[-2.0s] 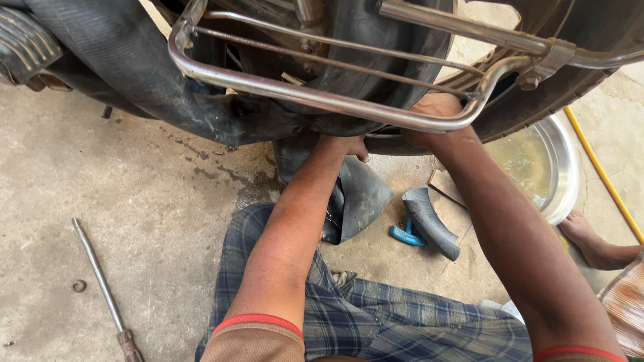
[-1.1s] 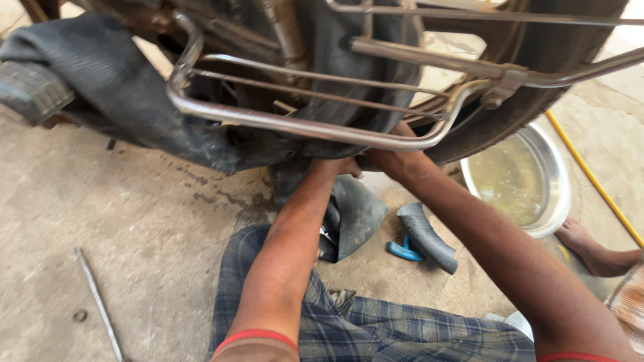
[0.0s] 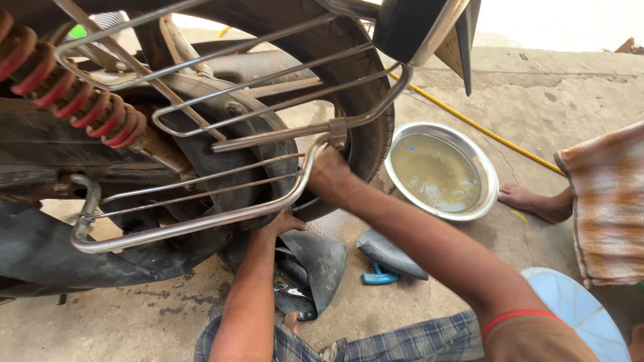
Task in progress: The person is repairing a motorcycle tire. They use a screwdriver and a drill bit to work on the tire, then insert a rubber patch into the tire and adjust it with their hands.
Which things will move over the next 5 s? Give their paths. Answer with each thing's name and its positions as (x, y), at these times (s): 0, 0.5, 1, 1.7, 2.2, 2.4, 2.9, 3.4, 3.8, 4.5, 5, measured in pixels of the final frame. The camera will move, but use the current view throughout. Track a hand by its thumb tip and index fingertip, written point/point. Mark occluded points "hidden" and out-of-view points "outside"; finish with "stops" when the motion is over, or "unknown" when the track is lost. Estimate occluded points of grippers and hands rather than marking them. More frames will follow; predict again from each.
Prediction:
black motorcycle tire: (370, 131) (373, 138) (372, 135) (375, 139) (373, 144) (373, 150) (362, 149) (366, 152) (367, 152) (368, 155) (368, 149)
left hand: (306, 231)/(290, 211) (310, 233)/(300, 210) (312, 229)/(301, 204) (314, 232)/(301, 204) (309, 232)/(300, 205) (309, 231)/(303, 203) (312, 231)/(305, 206) (311, 232)/(306, 210) (311, 234)/(306, 209) (311, 233)/(307, 210) (316, 232)/(309, 201)
right hand: (320, 176)/(323, 175) (313, 189)/(313, 189) (313, 193)/(313, 194) (315, 198)/(316, 199) (309, 203)/(310, 201) (310, 205)/(311, 199) (311, 198)/(312, 200) (315, 210)/(321, 205) (314, 203)/(314, 203) (314, 208)/(320, 200) (319, 198)/(318, 198)

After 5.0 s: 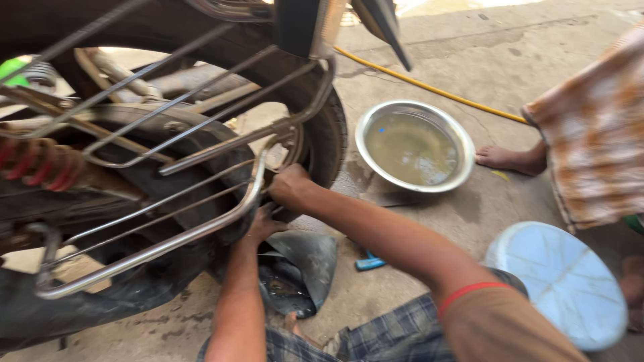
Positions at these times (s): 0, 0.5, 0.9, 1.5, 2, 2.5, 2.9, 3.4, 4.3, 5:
red-handled flat screwdriver: hidden (324, 244) (346, 262) (343, 264) (345, 263) (353, 292) (335, 270) stops
black motorcycle tire: (324, 136) (317, 145) (297, 132) (297, 129) (299, 124) (293, 135) (294, 139) (297, 139) (295, 127) (272, 135)
left hand: (292, 228)/(279, 199) (282, 234)/(270, 215) (261, 233)/(244, 218) (277, 218)/(256, 206) (286, 213)/(262, 195) (270, 217)/(255, 195) (267, 228)/(251, 206) (263, 228)/(257, 221) (282, 199)/(271, 176) (292, 172)/(278, 161)
right hand: (285, 195)/(285, 195) (348, 244)/(343, 242) (353, 262)/(350, 258) (348, 265)/(346, 261) (349, 264)/(348, 261) (362, 294)/(360, 288) (335, 267)/(332, 258) (256, 216)/(259, 211) (352, 243)/(344, 231) (363, 233)/(366, 233)

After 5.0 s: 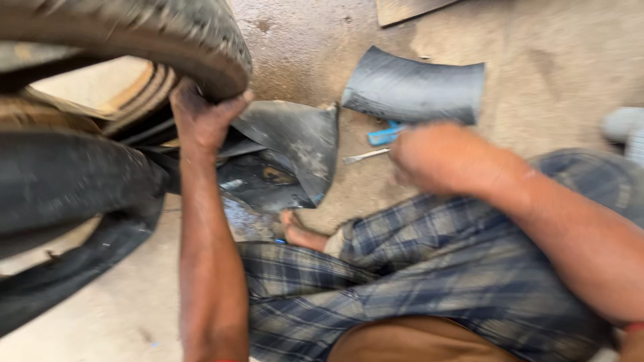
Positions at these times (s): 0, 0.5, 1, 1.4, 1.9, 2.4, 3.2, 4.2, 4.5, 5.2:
red-handled flat screwdriver: (384, 152) (420, 176) (440, 232) (397, 179) (362, 136) (341, 116) (342, 111) (353, 59) (359, 60) (383, 1)
drill bit with blue T-handle: (388, 133) (388, 133) (388, 133) (388, 133) (388, 133) (388, 133) (388, 133) (388, 133) (388, 133) (361, 157)
black motorcycle tire: (171, 42) (93, 155) (130, 205) (169, 193) (166, 201) (102, 188) (119, 209) (119, 173) (125, 137) (179, 152)
left hand: (249, 94)/(222, 73) (259, 161)/(215, 134) (239, 168)/(192, 145) (243, 166)/(195, 143) (243, 170)/(193, 145) (256, 181)/(201, 151) (202, 149)/(155, 121) (210, 154)/(167, 128) (195, 160)/(155, 126) (180, 141)/(152, 77)
right hand: (405, 162)/(414, 154) (438, 168)/(442, 162) (447, 229)/(447, 218) (421, 177)/(405, 163) (379, 137)/(359, 116) (354, 122)/(349, 108) (351, 121)/(348, 120) (364, 84)/(369, 75) (364, 76)/(374, 72) (375, 184)/(365, 170)

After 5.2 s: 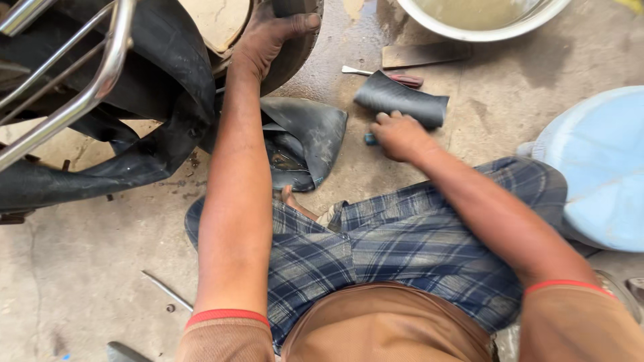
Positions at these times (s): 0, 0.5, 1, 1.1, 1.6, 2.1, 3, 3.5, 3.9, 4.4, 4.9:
drill bit with blue T-handle: (372, 139) (422, 81) outside outside (402, 13) (397, 17) (394, 21) (395, 21) (393, 22) (395, 20) (402, 14)
black motorcycle tire: (297, 40) (297, 29) outside outside outside (275, 1) (265, 2) outside outside outside outside
left hand: (315, 26)/outside (318, 34)/outside (343, 23)/outside (337, 39)/(318, 10) (327, 45)/(308, 12) (320, 31)/outside (322, 54)/(301, 19) (318, 23)/outside (317, 13)/outside (320, 26)/outside (320, 43)/(297, 5)
right hand: (385, 146)/(381, 135) (438, 80)/(428, 69) (423, 4)/outside outside (404, 21)/(395, 20) (398, 28)/(390, 28) (395, 32)/(392, 32) (397, 27)/(393, 29) (395, 30)/(390, 31) (398, 28)/(394, 28) (397, 27)/(397, 27)

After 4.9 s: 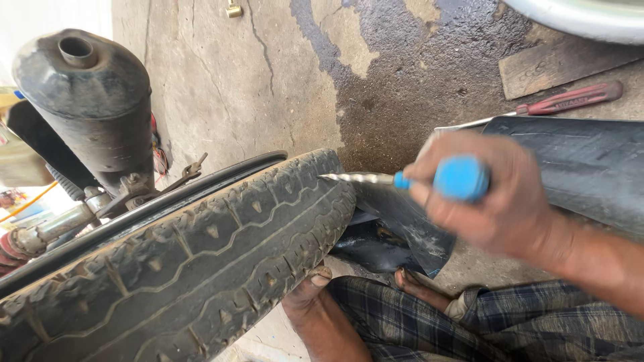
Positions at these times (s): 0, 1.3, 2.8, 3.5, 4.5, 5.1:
drill bit with blue T-handle: (413, 180) (411, 163) (371, 230) (419, 169) (404, 174) (411, 180)
black motorcycle tire: (216, 256) (214, 264) (197, 255) (208, 263) (200, 259) (184, 282)
left hand: (307, 261)/(264, 205) (274, 233)/(234, 172) (307, 271)/(267, 216) (286, 247)/(246, 180) (290, 278)/(263, 214) (244, 329)/(200, 238)
right hand: (415, 190)/(416, 185) (421, 167)/(417, 163) (379, 263)/(377, 240) (427, 175)/(423, 170) (408, 181)/(411, 179) (416, 206)/(412, 190)

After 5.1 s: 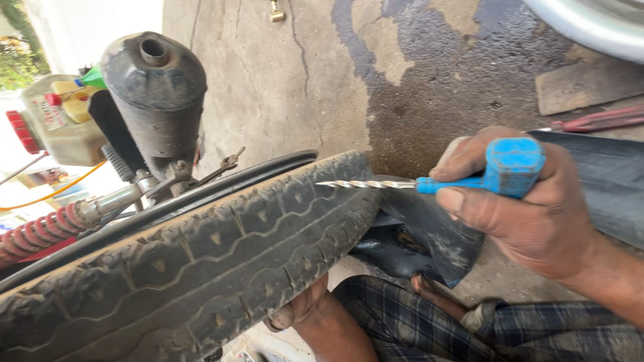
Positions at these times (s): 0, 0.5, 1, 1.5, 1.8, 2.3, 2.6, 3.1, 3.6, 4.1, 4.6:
red-handled flat screwdriver: (565, 126) (565, 126) (565, 126) (565, 126) (565, 126) (565, 126) (565, 126) (565, 126) (464, 140) hidden hidden
drill bit with blue T-handle: (441, 185) (433, 204) (432, 208) (428, 176) (431, 183) (445, 199) (430, 178) (500, 191) stops
black motorcycle tire: (221, 266) (224, 274) (221, 273) (309, 229) (335, 223) (282, 245) (218, 261) (271, 118) outside outside outside
left hand: (274, 316)/(236, 227) (265, 302)/(237, 218) (281, 325)/(243, 238) (312, 301)/(289, 241) (318, 287)/(299, 238) (268, 301)/(269, 207) (262, 273)/(259, 207) (360, 183)/(344, 163) (379, 153)/(363, 144) (372, 130)/(355, 129) (379, 128)/(362, 122)
right hand: (447, 209)/(444, 194) (447, 221)/(442, 204) (440, 227)/(438, 213) (433, 200)/(443, 191) (431, 194)/(436, 189) (438, 221)/(444, 209) (438, 216)/(451, 196) (497, 109)/(511, 103) (516, 96)/(531, 74) (294, 188)/(303, 184) (304, 175)/(305, 166)

